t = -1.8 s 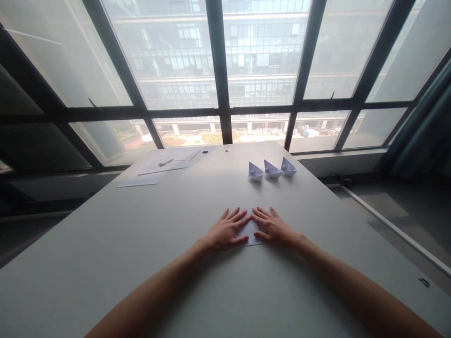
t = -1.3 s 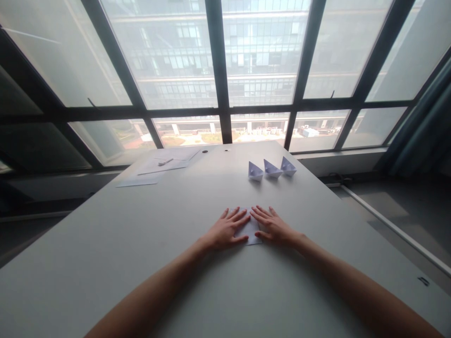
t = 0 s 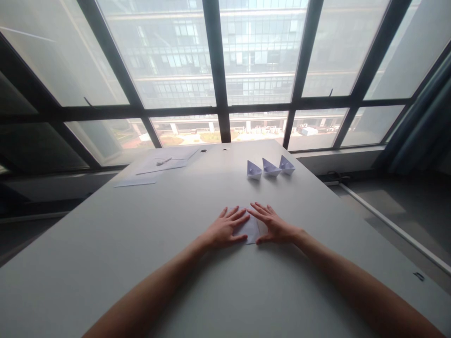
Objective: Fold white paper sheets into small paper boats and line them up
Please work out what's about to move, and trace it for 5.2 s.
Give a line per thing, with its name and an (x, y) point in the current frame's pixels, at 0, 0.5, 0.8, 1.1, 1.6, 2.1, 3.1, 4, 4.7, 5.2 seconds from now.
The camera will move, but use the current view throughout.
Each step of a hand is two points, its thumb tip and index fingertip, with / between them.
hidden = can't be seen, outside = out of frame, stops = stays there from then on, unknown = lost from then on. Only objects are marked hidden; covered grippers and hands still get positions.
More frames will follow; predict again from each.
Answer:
right hand: (255, 244)/(247, 210) (257, 222)/(250, 207) (255, 225)/(250, 211) (254, 226)/(249, 210) (253, 229)/(248, 210) (252, 237)/(247, 211) (252, 238)/(247, 211) unknown

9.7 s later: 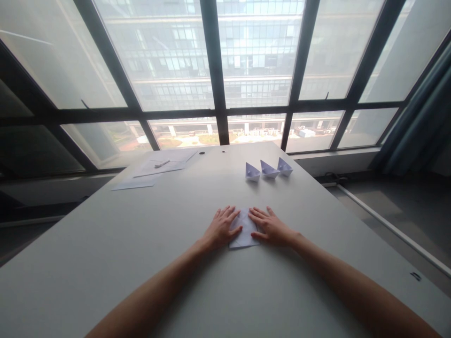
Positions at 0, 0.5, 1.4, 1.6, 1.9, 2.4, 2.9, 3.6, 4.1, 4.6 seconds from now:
left hand: (241, 227)/(240, 211) (240, 227)/(241, 210) (244, 234)/(253, 225) (245, 238)/(253, 233) (238, 217)/(243, 216) (238, 224)/(240, 223) (243, 234)/(250, 224) (243, 236)/(249, 220) stops

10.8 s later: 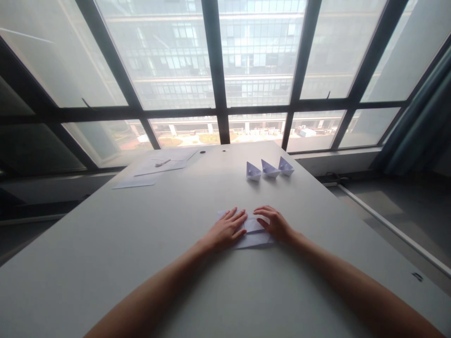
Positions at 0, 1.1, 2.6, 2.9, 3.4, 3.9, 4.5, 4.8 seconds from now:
right hand: (257, 220)/(252, 216) (257, 223)/(251, 218) (257, 227)/(264, 233) (260, 222)/(260, 221) (260, 218)/(257, 211) (259, 217)/(258, 209) (262, 223)/(255, 213) (264, 224)/(256, 212)

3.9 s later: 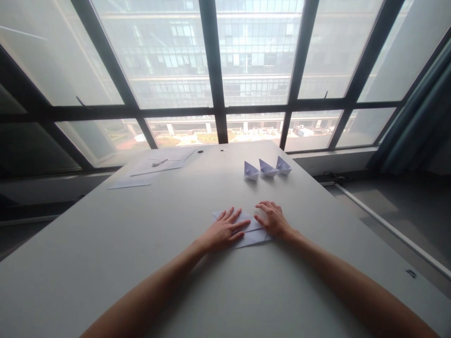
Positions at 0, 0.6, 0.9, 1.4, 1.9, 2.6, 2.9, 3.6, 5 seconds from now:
right hand: (257, 216)/(255, 208) (260, 222)/(253, 212) (262, 224)/(254, 212) (254, 230)/(243, 219) (252, 226)/(245, 225) (253, 228)/(245, 229) (253, 229)/(245, 228) (254, 227)/(245, 224) (256, 225)/(248, 222)

